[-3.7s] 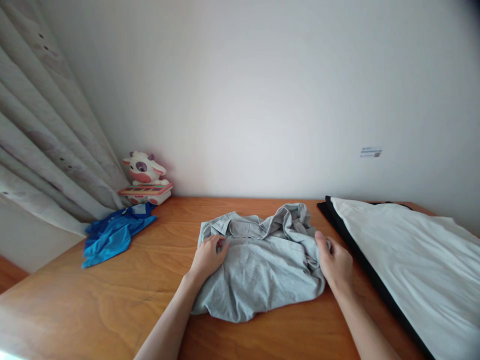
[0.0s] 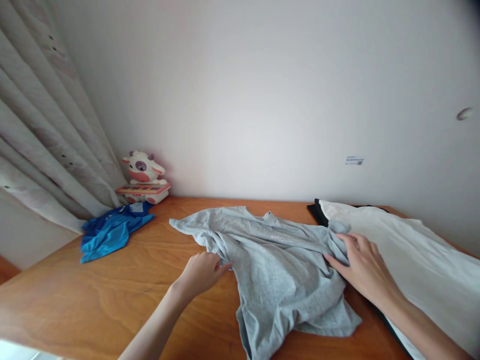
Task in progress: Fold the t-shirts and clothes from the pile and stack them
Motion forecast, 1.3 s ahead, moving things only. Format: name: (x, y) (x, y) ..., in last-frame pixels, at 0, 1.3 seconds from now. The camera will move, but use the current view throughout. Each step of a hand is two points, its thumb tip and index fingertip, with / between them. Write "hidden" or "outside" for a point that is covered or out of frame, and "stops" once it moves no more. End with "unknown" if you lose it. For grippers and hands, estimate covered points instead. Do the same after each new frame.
grey t-shirt: (276, 268) (267, 253)
left hand: (231, 264)/(220, 275) (215, 262)/(212, 234)

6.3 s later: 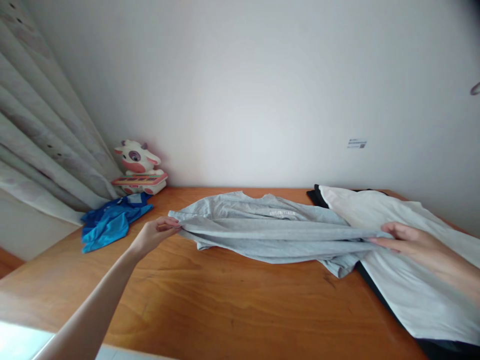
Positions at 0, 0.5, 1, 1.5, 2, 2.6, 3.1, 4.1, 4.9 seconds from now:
grey t-shirt: (270, 232) (267, 232) (269, 239) (269, 239) (269, 237) (268, 239) (269, 254) (264, 259) (265, 259)
left hand: (181, 229)/(177, 228) (164, 224)/(164, 220) (175, 257)/(181, 249) (206, 259)/(210, 255) (195, 247)/(200, 250) (171, 251)/(175, 252) (162, 266)/(160, 265) (203, 235)/(192, 237) (214, 214)/(216, 209)
right hand: (371, 237)/(380, 238) (378, 231)/(402, 240) (383, 281)/(365, 265) (346, 282)/(346, 287) (357, 280)/(349, 285) (374, 282)/(360, 281) unknown

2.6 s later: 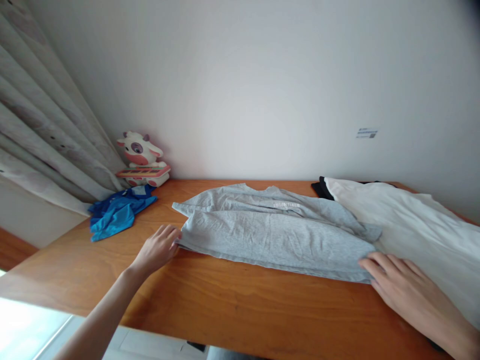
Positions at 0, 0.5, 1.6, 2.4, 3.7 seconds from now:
grey t-shirt: (271, 230) (272, 244) (267, 249) (268, 249) (260, 240)
left hand: (175, 240)/(179, 241) (167, 254)/(165, 254) (207, 225)/(196, 228) (217, 205)/(219, 201) (243, 206)/(235, 197)

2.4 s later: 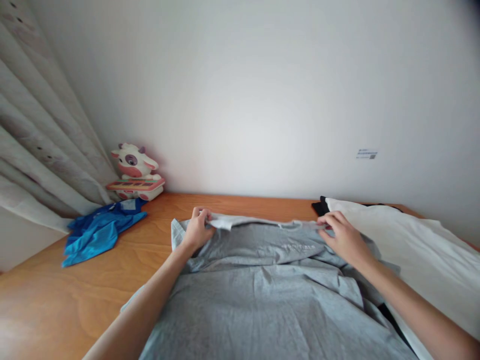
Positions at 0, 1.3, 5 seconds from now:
grey t-shirt: (266, 285) (258, 269) (272, 276)
left hand: (211, 227)/(213, 222) (240, 227)/(232, 215) (269, 291)/(262, 256)
right hand: (322, 229)/(317, 227) (272, 228)/(277, 219) (373, 222)/(379, 220)

